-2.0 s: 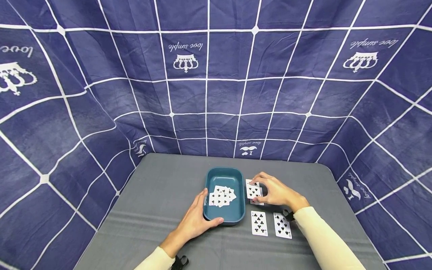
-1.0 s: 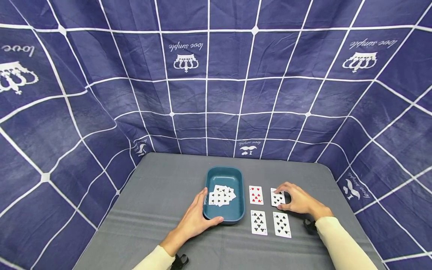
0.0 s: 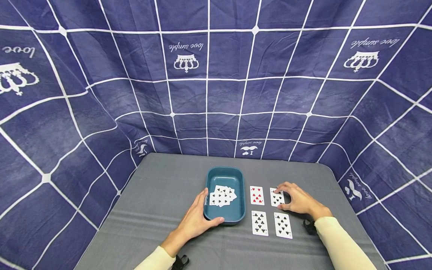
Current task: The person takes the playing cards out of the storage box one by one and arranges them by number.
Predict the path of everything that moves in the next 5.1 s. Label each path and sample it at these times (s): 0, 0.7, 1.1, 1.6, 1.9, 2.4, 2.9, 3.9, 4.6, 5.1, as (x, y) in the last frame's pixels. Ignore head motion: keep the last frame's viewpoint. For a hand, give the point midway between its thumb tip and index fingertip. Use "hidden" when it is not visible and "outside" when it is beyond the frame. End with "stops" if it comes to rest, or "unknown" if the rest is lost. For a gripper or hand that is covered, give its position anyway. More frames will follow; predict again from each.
six of spades card: (219, 200) (219, 200) (219, 200) (219, 200) (219, 200) (218, 199) (218, 200) (220, 188) (231, 174) (243, 172)
right hand: (275, 202) (271, 197) (261, 193) (236, 195) (223, 198) (215, 204) (214, 205) (215, 191) (226, 177) (239, 176)

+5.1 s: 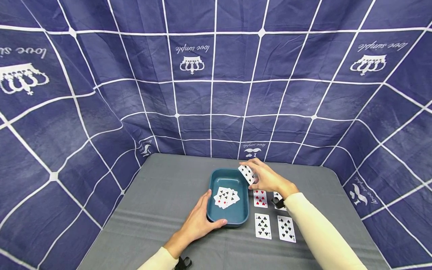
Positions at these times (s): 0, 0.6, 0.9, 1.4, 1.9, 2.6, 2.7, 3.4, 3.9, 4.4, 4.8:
six of spades card: (247, 174) (257, 172) stops
right hand: (243, 178) (251, 175) (252, 175) (252, 176) (253, 178) (253, 176) (253, 175) (247, 169) (230, 180) (220, 198) (222, 201)

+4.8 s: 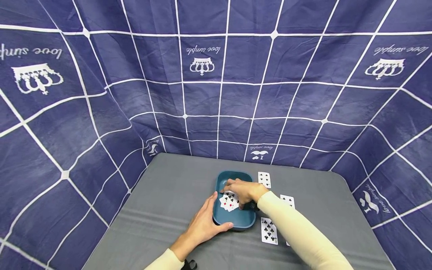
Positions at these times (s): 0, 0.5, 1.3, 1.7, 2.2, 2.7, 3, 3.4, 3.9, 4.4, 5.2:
eight of clubs card: (230, 197) (231, 196) (232, 193) (240, 187) (264, 186) (284, 193) (293, 198) (307, 205) (309, 207) stops
right hand: (228, 204) (229, 205) (228, 198) (235, 191) (258, 189) (278, 196) (288, 200) (300, 208) (305, 211) (305, 212) (293, 200)

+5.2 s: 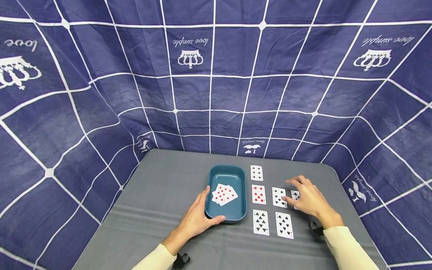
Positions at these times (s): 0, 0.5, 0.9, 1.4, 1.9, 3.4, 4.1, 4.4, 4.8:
ten of diamonds card: (225, 195) (225, 195) (225, 195) (225, 195) (221, 194) (219, 194) (223, 187) (226, 184) (234, 182)
right hand: (284, 192) (257, 187) (236, 189) (218, 191) (213, 196) (214, 199) (217, 191) (222, 185) (231, 184)

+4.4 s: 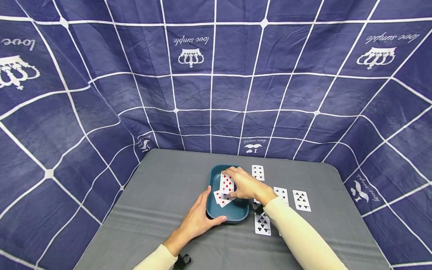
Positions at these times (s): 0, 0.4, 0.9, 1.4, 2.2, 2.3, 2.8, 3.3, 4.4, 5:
ten of diamonds card: (227, 184) (235, 182) (256, 188) (280, 200) (309, 225) (309, 225) (310, 228) (311, 230) (310, 225) (310, 225)
right hand: (223, 185) (232, 184) (254, 189) (278, 203) (308, 232) (307, 232) (308, 235) (309, 238) (272, 213) (238, 201)

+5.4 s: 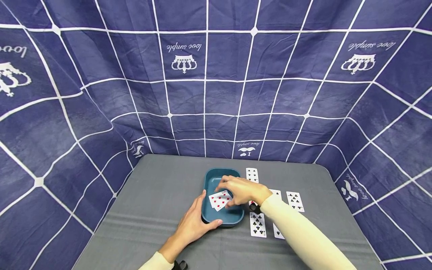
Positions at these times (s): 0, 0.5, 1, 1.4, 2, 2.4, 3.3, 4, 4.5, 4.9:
six of diamonds card: (221, 200) (219, 202) (219, 204) (220, 204) (223, 201) (225, 193) (235, 181) (256, 172) (270, 172) (270, 175)
right hand: (218, 202) (215, 207) (218, 208) (218, 208) (217, 199) (217, 192) (230, 181) (255, 173) (269, 172) (269, 174)

